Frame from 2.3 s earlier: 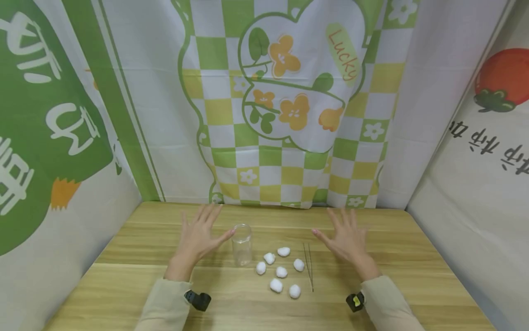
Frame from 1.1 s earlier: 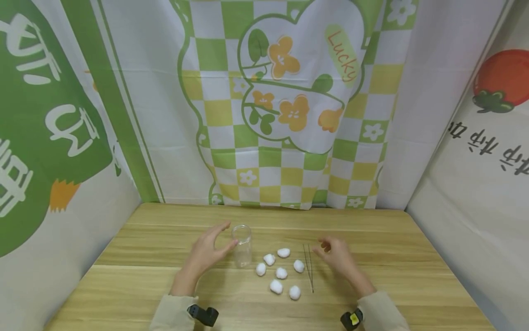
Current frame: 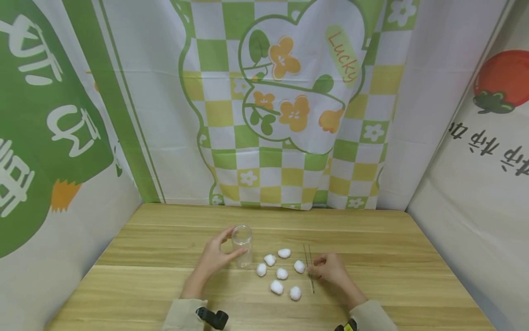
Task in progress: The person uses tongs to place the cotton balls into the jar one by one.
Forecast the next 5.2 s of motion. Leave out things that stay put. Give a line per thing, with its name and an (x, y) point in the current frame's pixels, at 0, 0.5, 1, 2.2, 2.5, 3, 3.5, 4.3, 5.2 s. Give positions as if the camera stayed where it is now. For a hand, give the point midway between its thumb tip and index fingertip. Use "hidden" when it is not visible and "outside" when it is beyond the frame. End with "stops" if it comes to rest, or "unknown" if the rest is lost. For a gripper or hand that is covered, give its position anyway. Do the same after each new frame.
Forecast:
metal tweezers: (310, 268) (310, 268) (311, 268) (312, 256) (313, 256) (314, 258) (314, 264) (316, 269) (316, 261)

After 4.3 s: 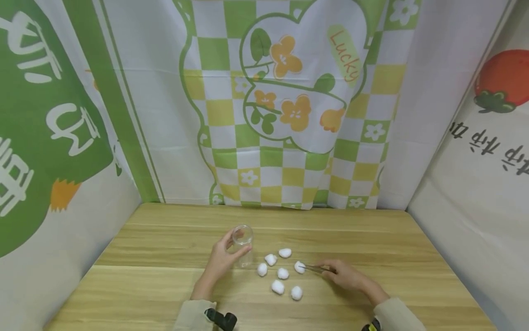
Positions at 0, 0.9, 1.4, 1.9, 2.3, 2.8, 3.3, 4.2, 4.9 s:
metal tweezers: (317, 268) (317, 261) (316, 254) (314, 250) (310, 246) (301, 241) (293, 237) (272, 233) (269, 236)
white cotton ball: (300, 268) (299, 259) (298, 254) (296, 248) (291, 243) (282, 238) (274, 236) (253, 232) (251, 235)
right hand: (309, 267) (311, 258) (310, 253) (308, 248) (304, 244) (296, 239) (288, 236) (268, 232) (264, 235)

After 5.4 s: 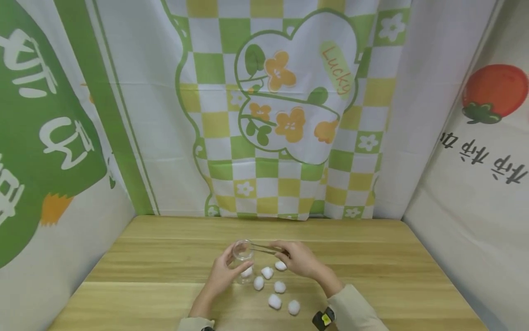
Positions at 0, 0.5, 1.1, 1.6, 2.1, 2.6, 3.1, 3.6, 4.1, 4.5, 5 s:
metal tweezers: (268, 249) (273, 247) (285, 251) (294, 256) (297, 258) (297, 263) (297, 266) (297, 267) (297, 265) stops
right hand: (264, 248) (271, 246) (279, 251) (287, 253) (291, 257) (293, 261) (292, 265) (292, 266) (291, 264) stops

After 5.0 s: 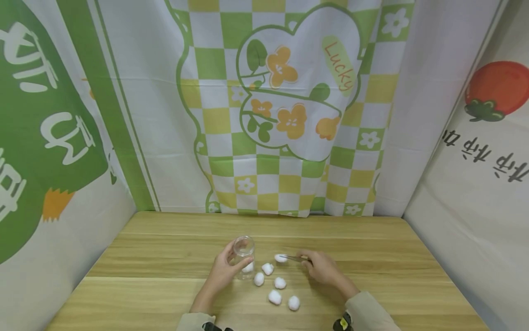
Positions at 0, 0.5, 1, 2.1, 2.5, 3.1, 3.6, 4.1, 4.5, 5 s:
metal tweezers: (296, 258) (295, 253) (295, 250) (286, 239) (279, 238) (268, 242) (265, 243) (265, 246) (266, 246) (274, 246)
white cotton ball: (280, 258) (279, 252) (279, 249) (268, 237) (262, 236) (249, 241) (246, 243) (246, 245) (246, 249) hidden
right hand: (292, 257) (290, 253) (290, 249) (281, 239) (275, 238) (263, 242) (261, 243) (260, 245) (261, 245) (270, 246)

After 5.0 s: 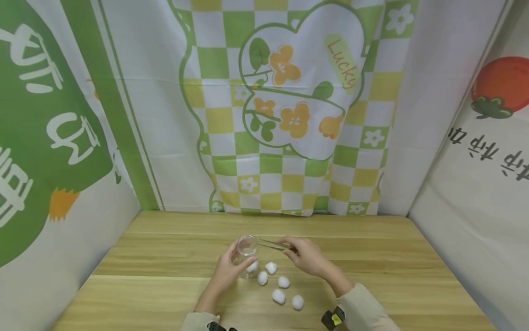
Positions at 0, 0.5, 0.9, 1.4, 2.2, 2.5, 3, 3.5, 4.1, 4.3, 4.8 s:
metal tweezers: (277, 246) (282, 247) (284, 253) (289, 262) (285, 266) (285, 267) (286, 268) (285, 268) (285, 265) (285, 264) (286, 260)
right hand: (273, 245) (278, 247) (280, 252) (281, 260) (281, 264) (281, 265) (282, 268) (281, 268) (281, 264) (281, 263) (282, 259)

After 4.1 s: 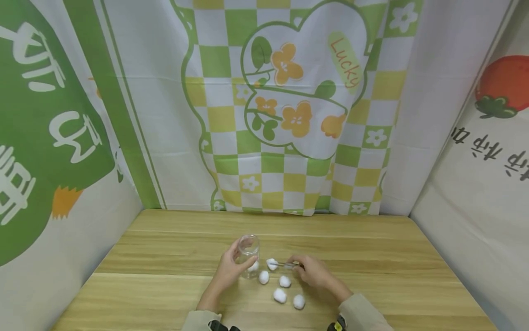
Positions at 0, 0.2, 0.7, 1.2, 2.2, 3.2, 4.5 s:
metal tweezers: (287, 264) (287, 264) (287, 260) (288, 255) (288, 247) (283, 239) (271, 242)
white cotton ball: (272, 264) (272, 264) (271, 259) (271, 252) (270, 243) (265, 235) (252, 240)
right hand: (282, 263) (283, 263) (283, 258) (283, 253) (283, 246) (278, 238) (266, 240)

